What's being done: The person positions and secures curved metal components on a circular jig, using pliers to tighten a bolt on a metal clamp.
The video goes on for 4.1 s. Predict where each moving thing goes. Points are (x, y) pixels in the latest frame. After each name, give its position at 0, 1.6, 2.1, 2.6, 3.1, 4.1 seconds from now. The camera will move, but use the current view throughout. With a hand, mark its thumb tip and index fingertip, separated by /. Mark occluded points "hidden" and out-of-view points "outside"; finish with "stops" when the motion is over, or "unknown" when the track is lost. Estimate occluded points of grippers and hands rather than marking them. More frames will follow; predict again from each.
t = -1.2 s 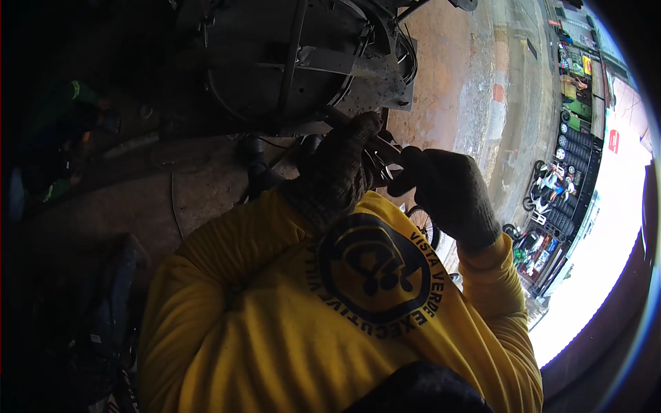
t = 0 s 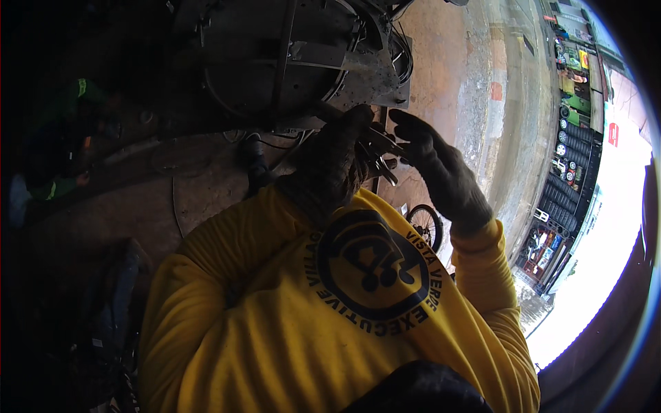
left hand: (360, 114)/(376, 118) (309, 110)/(274, 93) (309, 111)/(272, 85) (313, 103)/(271, 97) (314, 107)/(279, 97) (298, 123)/(276, 87)
right hand: (410, 143)/(398, 120) (387, 152)/(364, 162) (386, 173)/(362, 162) (384, 175)/(370, 173) (370, 151)/(359, 156) (376, 136)/(377, 115)

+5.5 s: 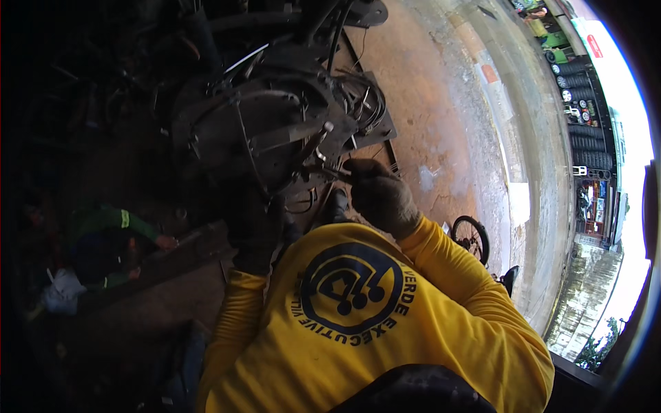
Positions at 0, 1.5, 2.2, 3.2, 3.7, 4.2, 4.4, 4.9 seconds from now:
silver locking pliers: (333, 172) (349, 173) (350, 177) (342, 182) (334, 180) (323, 182) (322, 182) (318, 179)
left hand: (280, 200)/(259, 181) (366, 186)/(365, 155) (366, 179)/(363, 160) (295, 201)/(267, 184) (290, 179)/(256, 171) (292, 175)/(261, 177) (292, 174)/(262, 178) (289, 179)/(259, 174)
right hand: (366, 181)/(350, 162) (396, 209)/(404, 190) (405, 208)/(392, 201) (364, 204)/(350, 201) (352, 197)/(330, 188) (346, 207)/(323, 189) (345, 213)/(324, 194) (339, 194)/(330, 193)

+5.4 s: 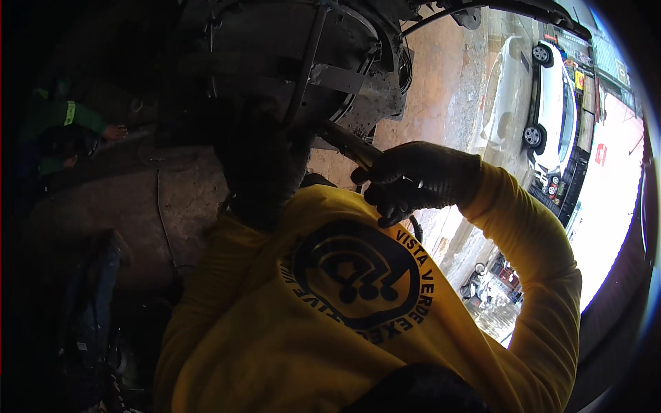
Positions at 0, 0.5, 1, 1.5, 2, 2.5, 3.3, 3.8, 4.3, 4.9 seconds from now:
silver locking pliers: (362, 153) (362, 153) (359, 155) (364, 155) (364, 158) (370, 162) stops
left hand: (316, 128)/(281, 109) (314, 124)/(281, 108) (316, 177)/(304, 146) (370, 158)/(379, 150) (362, 146)/(380, 148) (371, 143)/(381, 150) (356, 132)/(385, 144) (357, 136)/(390, 150) (342, 130)/(383, 143) (357, 137)/(390, 154)
right hand: (377, 177)/(365, 183) (378, 177)/(363, 186) (379, 193)/(360, 191) (378, 180)/(354, 187) (377, 179)/(360, 191) (410, 195)/(405, 186) (407, 192)/(405, 187) (423, 174)/(416, 150) (408, 186)/(385, 150) (394, 214)/(365, 193)

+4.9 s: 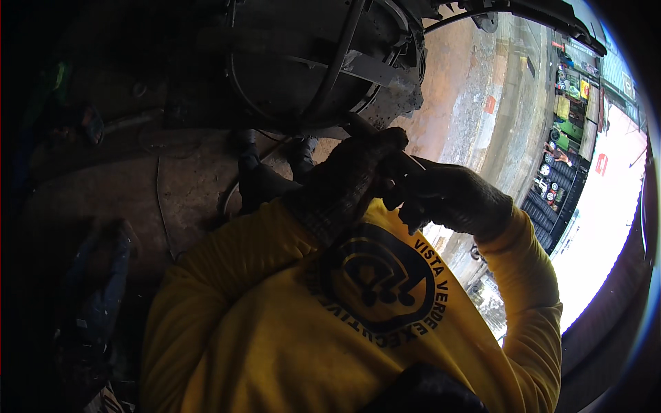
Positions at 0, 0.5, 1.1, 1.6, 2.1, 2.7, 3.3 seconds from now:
left hand: (385, 129)/(413, 149) (397, 145)/(413, 154) (386, 189)/(383, 151) (334, 125)/(307, 73) (336, 117)/(303, 71) (224, 173)/(187, 154) (197, 261)/(167, 251)
right hand: (417, 210)/(390, 187) (406, 192)/(380, 172) (434, 149)/(402, 134) (408, 174)/(399, 158) (381, 173)/(381, 163) (376, 83)/(370, 81) (355, 58)/(353, 59)

